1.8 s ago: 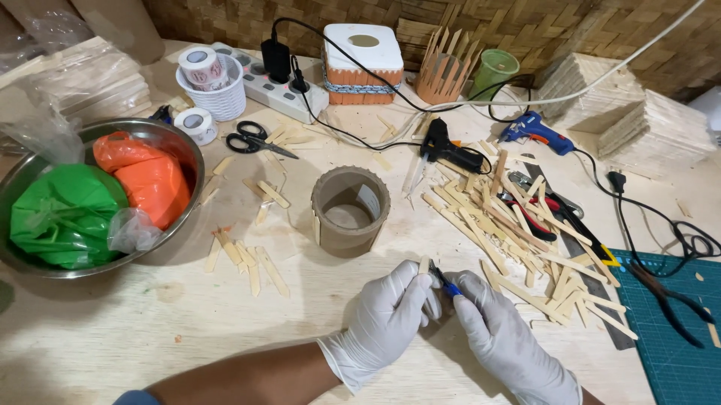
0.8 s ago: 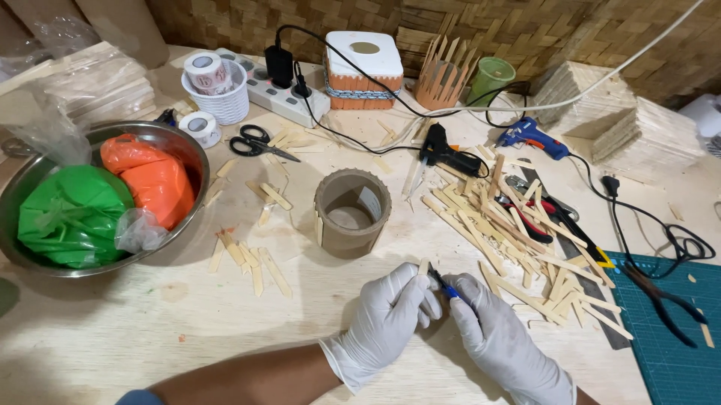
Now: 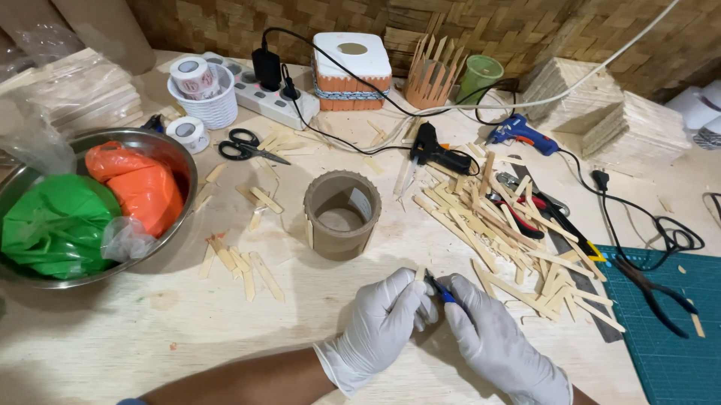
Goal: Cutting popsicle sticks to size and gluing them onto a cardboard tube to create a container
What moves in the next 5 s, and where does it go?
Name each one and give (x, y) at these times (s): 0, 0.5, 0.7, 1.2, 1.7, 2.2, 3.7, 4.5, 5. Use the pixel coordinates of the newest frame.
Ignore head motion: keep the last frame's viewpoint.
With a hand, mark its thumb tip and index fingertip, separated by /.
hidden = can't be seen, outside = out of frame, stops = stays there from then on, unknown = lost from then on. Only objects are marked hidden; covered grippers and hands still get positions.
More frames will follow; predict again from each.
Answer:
pointed popsicle stick: (420, 275) (426, 285) (427, 290) (416, 272) (414, 272) (415, 273) (414, 275) (420, 280) (409, 265)
blue-handled cutters: (444, 292) (453, 302) (454, 307) (448, 298) (446, 297) (446, 295) (444, 298) (449, 300) (458, 269)
left hand: (419, 283)/(426, 306) (427, 296)/(432, 314) (428, 302)/(431, 321) (419, 282)/(424, 301) (417, 281)/(426, 298) (419, 280)/(426, 300) (416, 282)/(421, 304) (421, 290)/(424, 311) (407, 264)/(422, 288)
right hand: (447, 305)/(437, 287) (444, 307)/(453, 312) (444, 311)/(458, 316) (441, 308)/(453, 286) (444, 308)/(438, 288) (443, 307)/(439, 289) (444, 311)/(429, 285) (445, 307)/(442, 297) (454, 283)/(460, 274)

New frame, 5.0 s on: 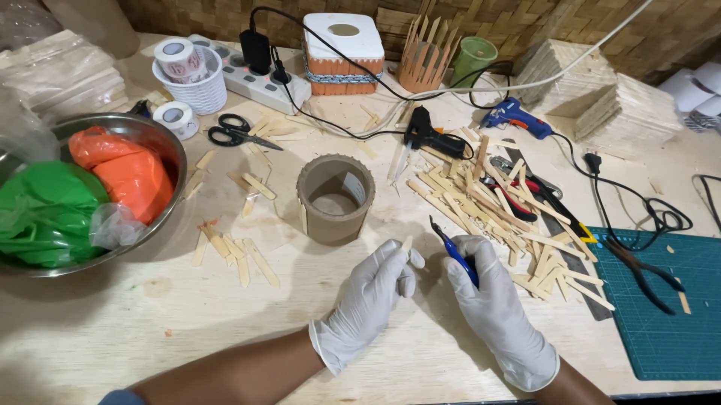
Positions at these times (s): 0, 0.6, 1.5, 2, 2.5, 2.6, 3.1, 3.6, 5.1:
blue-handled cutters: (455, 251) (445, 267) (438, 275) stops
left hand: (405, 245)/(420, 269) (403, 244)/(414, 259) (413, 258)/(415, 275) (413, 263)/(418, 276) (413, 260)/(423, 273) (414, 261)/(420, 274) (414, 261)/(422, 275) (415, 263)/(419, 276) (410, 260)/(417, 274)
right hand: (451, 264)/(456, 256) (445, 280)/(443, 242) (442, 286)/(428, 264) (441, 287)/(428, 267) (443, 289)/(425, 274) (442, 291)/(429, 264) (443, 291)/(430, 268) (444, 292)/(428, 262) (439, 281)/(447, 272)

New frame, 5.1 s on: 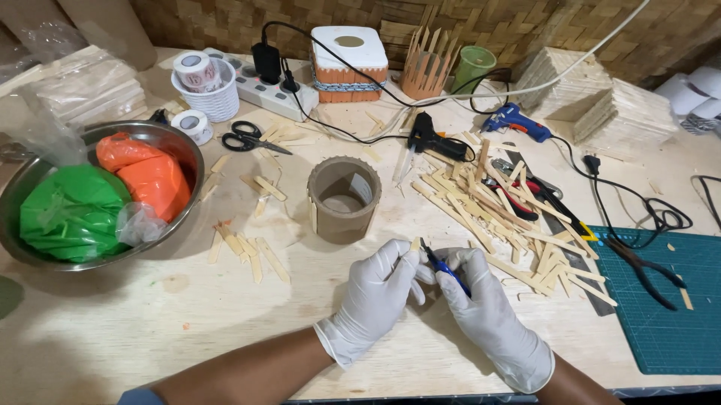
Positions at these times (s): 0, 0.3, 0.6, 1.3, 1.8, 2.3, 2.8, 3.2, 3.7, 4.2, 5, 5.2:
pointed popsicle stick: (415, 246) (416, 247) (418, 249) (419, 254) (420, 255) (426, 256) (413, 267) (422, 266) (446, 294) (421, 327) (415, 323) (419, 310)
blue-handled cutters: (443, 268) (443, 269) (444, 272) (443, 276) (444, 276) (450, 280) (463, 238) (446, 242) (459, 247) stops
left hand: (414, 254)/(421, 267) (416, 256)/(420, 269) (418, 258)/(423, 270) (422, 260)/(420, 276) (421, 262)/(424, 276) (425, 265)/(436, 270) (420, 252)/(431, 255) (434, 244)/(432, 239) (425, 297)/(440, 294) (425, 346)/(422, 351) (430, 351)/(428, 324) (441, 340)/(446, 323)
right hand: (443, 277)/(450, 268) (447, 277)/(449, 272) (445, 278)/(451, 275) (445, 285)/(438, 257) (442, 282)/(434, 262) (444, 281)/(440, 272) (455, 246)/(465, 228) (454, 254)/(456, 238) (449, 311)/(442, 321) (426, 359)/(423, 376) (428, 339)/(428, 361) (436, 331)/(431, 334)

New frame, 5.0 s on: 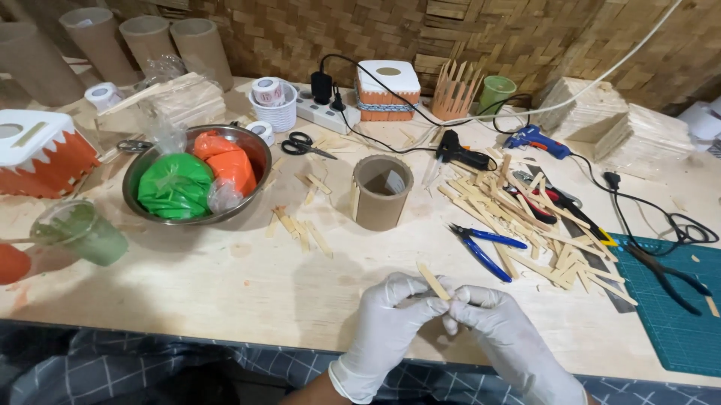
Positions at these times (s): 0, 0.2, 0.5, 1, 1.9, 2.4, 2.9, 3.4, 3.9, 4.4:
pointed popsicle stick: (435, 283) (438, 268) (423, 192) (443, 236) (481, 161) (472, 112) hidden hidden hidden (472, 114)
black glue gun: (457, 152) (457, 152) (457, 152) (452, 145) (564, 108) (523, 129) (541, 122) (542, 114) (544, 114) (542, 121)
scrap popsicle stick: hidden hidden hidden hidden (556, 85) (503, 117) (558, 114) (545, 126) (473, 118) hidden
left hand: (447, 303)/(446, 281) (456, 287)/(461, 274) (447, 202)/(444, 190) (442, 250)/(449, 250) (491, 169)/(492, 169) (481, 135)/(482, 135) (530, 110)/(530, 107) (523, 143)/(524, 137) (497, 159)/(493, 160) (475, 136)/(473, 122)
right hand: (447, 300)/(446, 319) (453, 290)/(449, 294) (458, 196)/(449, 200) (457, 160)/(470, 139) (550, 122)/(547, 121) (512, 148)/(514, 148) (516, 140)/(515, 141) (521, 134)/(522, 131) (524, 146)/(525, 136) (527, 126)/(525, 141)

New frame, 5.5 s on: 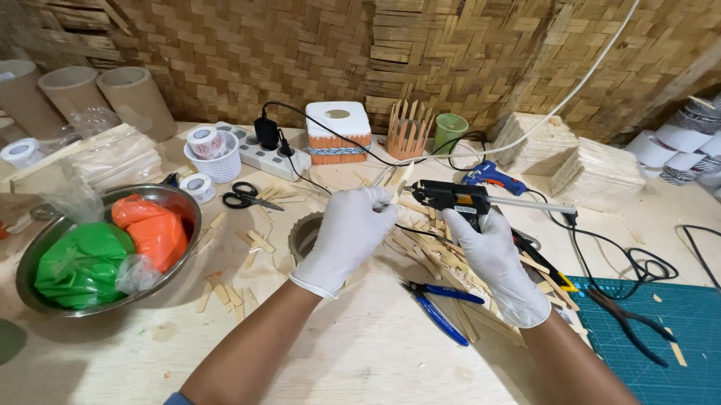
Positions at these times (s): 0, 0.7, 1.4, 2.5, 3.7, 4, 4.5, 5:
pointed popsicle stick: (401, 186) (403, 184) (405, 183) (402, 184) (405, 190) (402, 191) (400, 187) (361, 144)
black glue gun: (454, 200) (456, 200) (458, 200) (454, 204) (455, 204) (455, 207) (450, 208) (440, 211)
left hand: (396, 207)/(396, 205) (396, 206)/(398, 206) (397, 207)/(398, 204) (397, 209)/(401, 205) (401, 209)/(405, 205) (399, 206)/(401, 199) (393, 202)/(394, 197) (354, 167)/(358, 160)
right hand: (447, 215)/(454, 232) (450, 217)/(455, 231) (448, 214)/(452, 233) (439, 216)/(445, 204) (448, 213)/(455, 200) (454, 211)/(452, 195) (458, 202)/(459, 186) (452, 222)/(447, 197)

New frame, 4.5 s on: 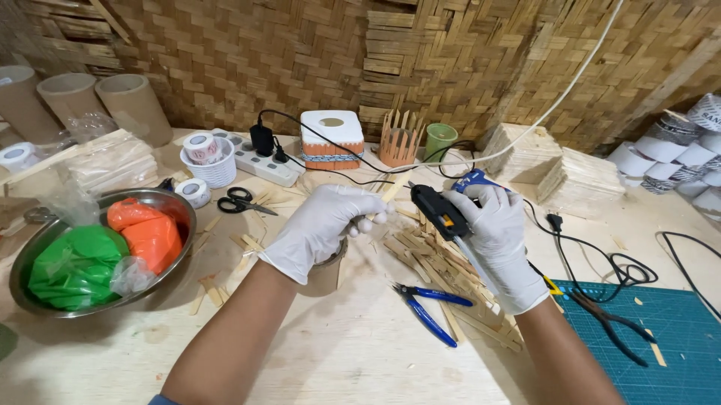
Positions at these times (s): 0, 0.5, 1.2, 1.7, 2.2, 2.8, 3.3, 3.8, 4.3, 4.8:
pointed popsicle stick: (392, 192) (354, 151) (304, 124) (379, 180) (387, 186) (345, 157) (316, 139) (324, 147) (372, 172) (305, 125)
black glue gun: (439, 213) (431, 217) (479, 181) (466, 189) (456, 192) (446, 195) (394, 194) (372, 198) (361, 204) (361, 204)
left hand: (385, 207)/(386, 202) (348, 173)/(351, 167) (288, 152)/(292, 144) (366, 190)/(369, 184) (372, 198)/(375, 194) (333, 172)/(337, 165) (306, 157)/(310, 152) (309, 164)/(315, 159) (349, 191)/(358, 187) (291, 148)/(302, 136)
right hand: (448, 208)/(448, 193) (443, 228)/(438, 204) (473, 186)/(464, 193) (473, 198)/(457, 189) (467, 203)/(450, 200) (450, 203)/(448, 216) (404, 208)/(404, 185) (382, 211)/(391, 189) (385, 183)/(388, 176) (655, 206)/(664, 210)

